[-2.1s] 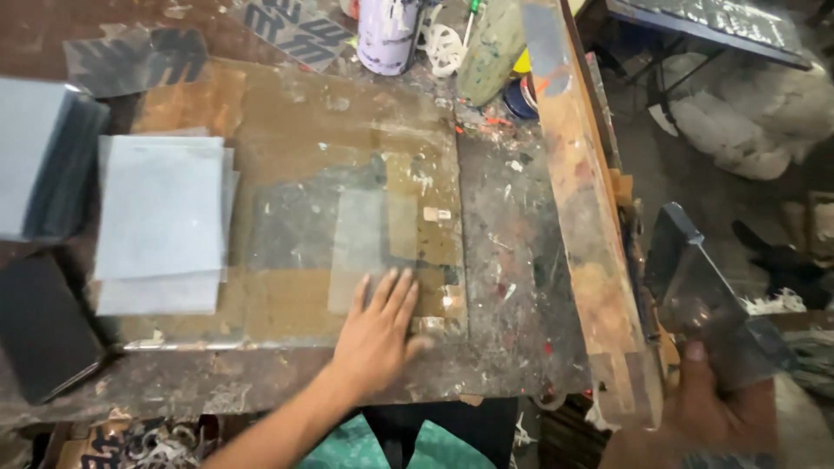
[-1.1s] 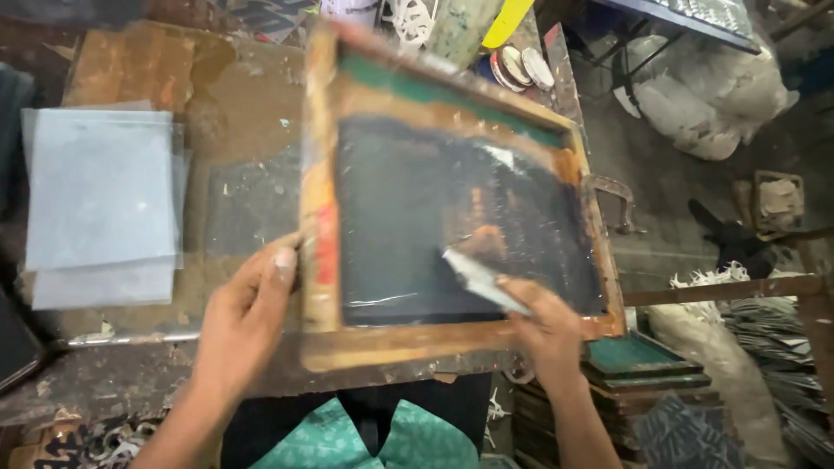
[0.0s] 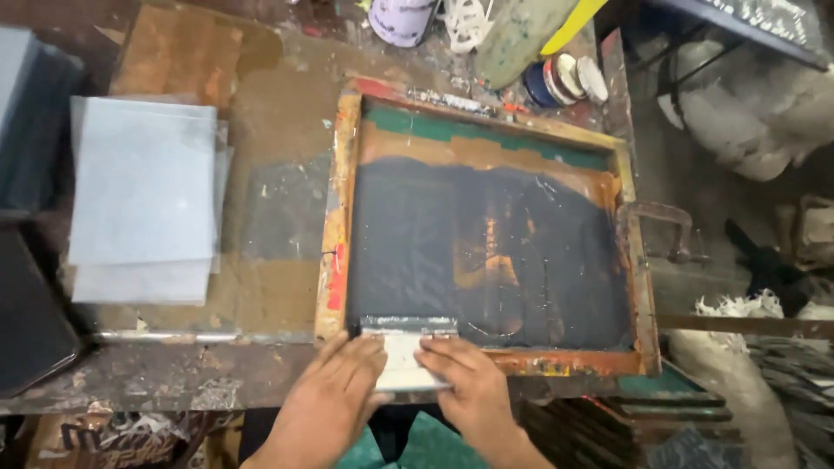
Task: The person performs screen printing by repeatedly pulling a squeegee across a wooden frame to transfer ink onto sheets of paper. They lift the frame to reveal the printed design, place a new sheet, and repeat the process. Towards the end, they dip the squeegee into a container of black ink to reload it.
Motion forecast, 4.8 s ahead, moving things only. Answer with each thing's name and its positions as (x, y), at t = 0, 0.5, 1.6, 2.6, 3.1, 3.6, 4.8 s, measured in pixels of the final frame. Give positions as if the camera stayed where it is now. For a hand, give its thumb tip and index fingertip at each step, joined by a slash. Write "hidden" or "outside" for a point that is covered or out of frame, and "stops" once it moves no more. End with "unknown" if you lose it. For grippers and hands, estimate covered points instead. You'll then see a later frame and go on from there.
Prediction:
wooden screen printing frame: (485, 232) (481, 250) (636, 212) (582, 236) (474, 252) (480, 248) (529, 205)
squeegee: (408, 352) (460, 346) (746, 328) (697, 327) (439, 353) (399, 214) (617, 329)
clear plastic sheet: hidden hidden (145, 194) (391, 272) hidden hidden hidden
left hand: (375, 388)/(375, 345) (329, 329)/(318, 282) (212, 273)/(200, 232) (437, 391)/(429, 324) (319, 297)/(304, 274) (389, 242)/(385, 214) (480, 350)/(460, 304)
right hand: (442, 379)/(421, 347) (486, 373)/(478, 352) (728, 383)/(742, 350) (672, 385)/(688, 372) (476, 381)/(462, 349) (424, 241)/(415, 225) (602, 381)/(622, 342)

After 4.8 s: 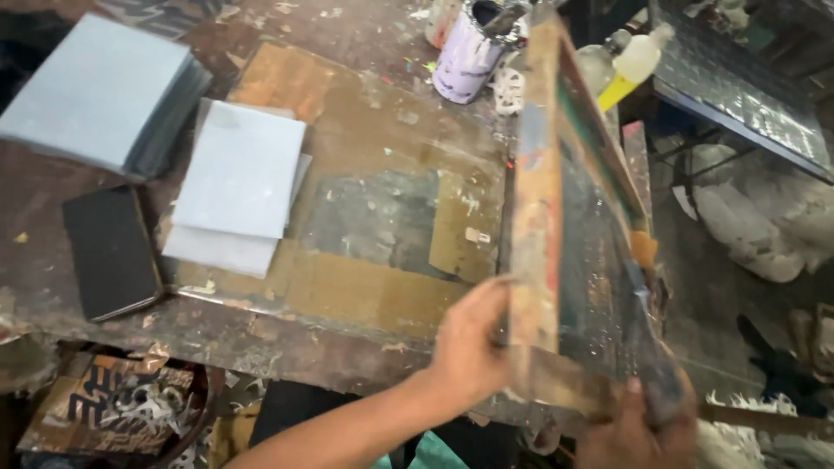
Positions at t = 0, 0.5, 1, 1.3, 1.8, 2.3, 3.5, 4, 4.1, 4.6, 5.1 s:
wooden screen printing frame: (580, 228) (600, 238) (617, 247) (627, 252) (633, 284) (627, 266) (548, 248) (488, 252) (494, 257) (485, 257) (494, 261)
squeegee: (652, 339) (685, 342) (718, 346) (737, 348) (743, 370) (733, 338) (572, 307) (536, 307) (526, 307) (485, 214) (432, 308)
clear plastic sheet: hidden (400, 156) (378, 56) (378, 56) (378, 56) (378, 56) hidden hidden hidden hidden hidden
clear plastic sheet: hidden hidden (293, 151) (428, 234) (457, 259) (455, 249) hidden hidden hidden hidden hidden
left hand: (533, 334)/(522, 290) (340, 170)/(329, 171) (301, 239)/(313, 209) (448, 328)/(448, 271) (469, 386)/(473, 321) (457, 345)/(465, 302) (403, 259)/(415, 222) (370, 249)/(372, 229) (377, 253)/(375, 233) (378, 255)/(372, 232) (371, 257)/(368, 237)

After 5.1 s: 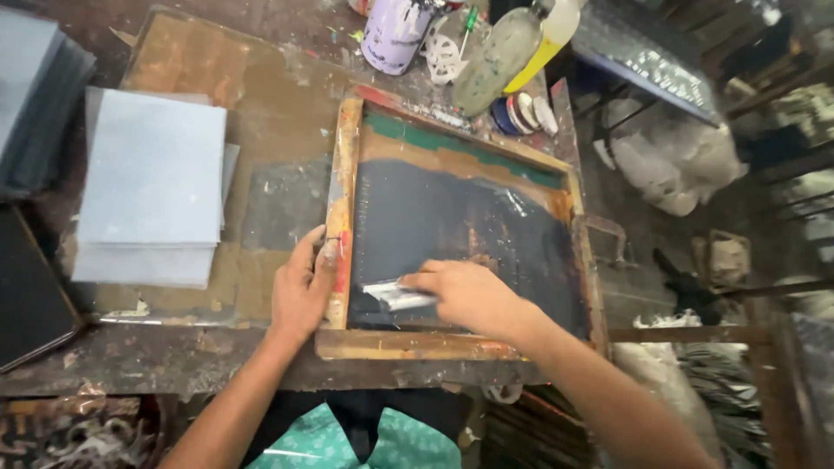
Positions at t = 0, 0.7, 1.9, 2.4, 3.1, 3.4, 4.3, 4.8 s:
wooden screen printing frame: (459, 237) (476, 235) (516, 208) (551, 217) (584, 225) (571, 238) (508, 219) (485, 240)
squeegee: (401, 293) (417, 189) (553, 310) (615, 306) (687, 301) (670, 303) (525, 291) (429, 307)
clear plastic sheet: hidden hidden hidden (380, 209) (296, 2) stops
clear plastic sheet: hidden hidden hidden hidden (347, 173) (407, 210) hidden hidden
left hand: (331, 250)/(324, 228) (402, 214)/(399, 187) (445, 319)/(425, 258) (321, 240)/(316, 240) (297, 205)/(302, 182) (365, 221)/(360, 207) (387, 265)/(393, 219) (349, 258)/(325, 235)
right hand: (440, 299)/(405, 279) (435, 217)/(428, 194) (555, 332)/(557, 320) unknown

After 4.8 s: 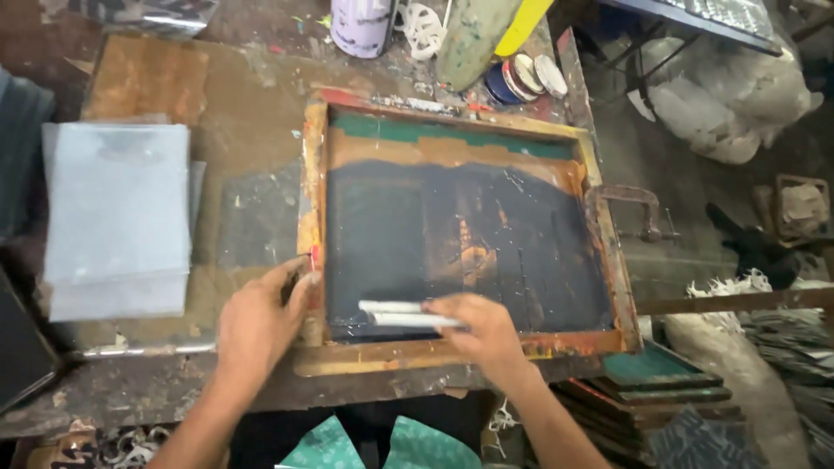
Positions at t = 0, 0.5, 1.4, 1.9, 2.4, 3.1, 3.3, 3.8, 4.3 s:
wooden screen printing frame: (463, 234) (457, 217) (482, 212) (555, 195) (602, 185) (579, 208) (591, 222) (542, 207) (449, 222)
squeegee: (410, 314) (385, 259) (517, 312) (621, 290) (704, 272) (691, 264) (697, 280) (625, 275) (433, 319)
clear plastic sheet: hidden hidden hidden (338, 225) (60, 18) (60, 18) (60, 18) (60, 18) hidden
clear plastic sheet: hidden hidden hidden hidden (126, 196) (343, 193) (374, 171) (379, 258) hidden
left hand: (317, 275)/(293, 253) (364, 297)/(361, 265) (381, 333)/(347, 268) (282, 260)/(278, 259) (196, 285)/(191, 249) (413, 275)/(393, 222) (429, 262)/(415, 209) (416, 357)/(409, 301) (304, 283)/(286, 266)
right hand: (442, 325)/(430, 301) (419, 288)/(400, 264) (525, 331)/(533, 324) unknown

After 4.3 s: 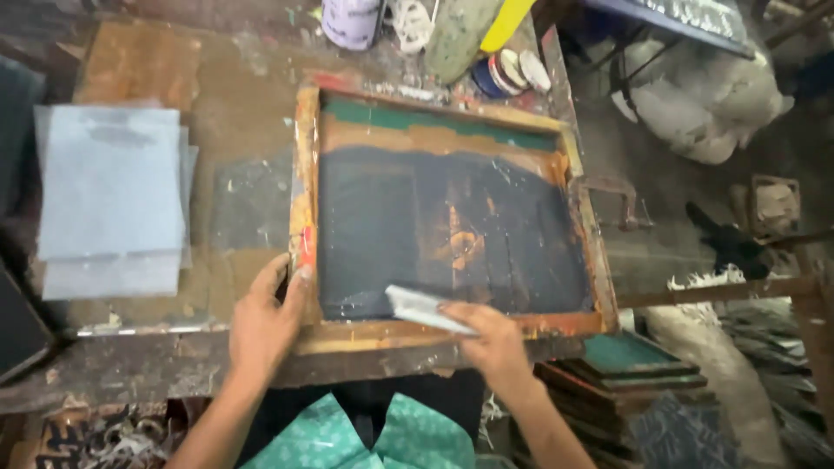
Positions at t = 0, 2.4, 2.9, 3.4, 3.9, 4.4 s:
wooden screen printing frame: (446, 215) hidden (557, 196) (590, 230) (447, 207) (445, 227)
squeegee: (430, 309) hidden (661, 267) (692, 269) (453, 299) (376, 198)
clear plastic sheet: hidden (107, 182) (342, 220) (375, 237) hidden hidden
left hand: (305, 272)/(286, 257) (199, 245)/(140, 200) (398, 303)/(383, 247) (431, 355)/(417, 292) (301, 267)/(291, 245) (362, 220)/(354, 193)

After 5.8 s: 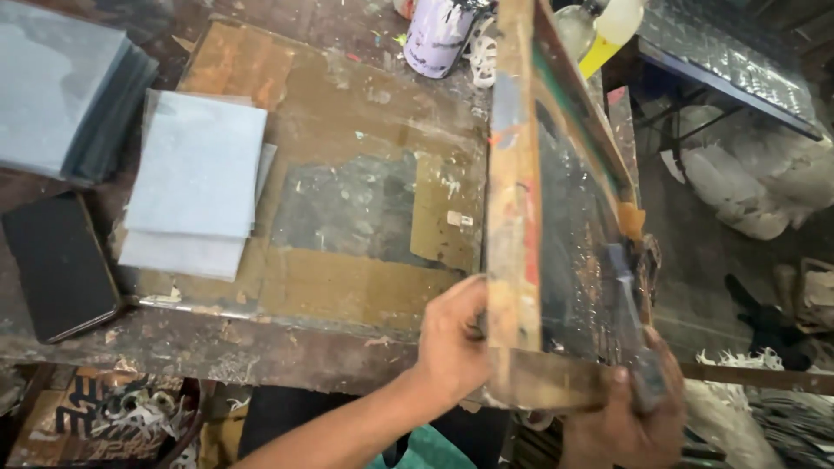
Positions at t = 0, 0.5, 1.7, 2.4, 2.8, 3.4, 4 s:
wooden screen printing frame: (563, 215) (615, 226) (631, 278) (511, 234) (507, 251) (503, 230) (522, 214)
squeegee: (632, 326) (713, 334) (735, 354) (502, 314) (435, 272) (419, 334) (518, 314)
clear plastic sheet: hidden (282, 62) outside outside outside hidden hidden
left hand: (509, 317)/(506, 287) (261, 134)/(245, 133) (472, 330)/(464, 268) (371, 266)/(364, 239) (387, 241)/(377, 220) (394, 362)/(396, 324) (386, 296)/(388, 250)
right hand: (636, 367)/(655, 346) (715, 412)/(734, 396) (714, 466)/(723, 455) (527, 351)/(523, 319) (464, 293)/(455, 271) (452, 366)/(432, 330) (532, 342)/(543, 325)

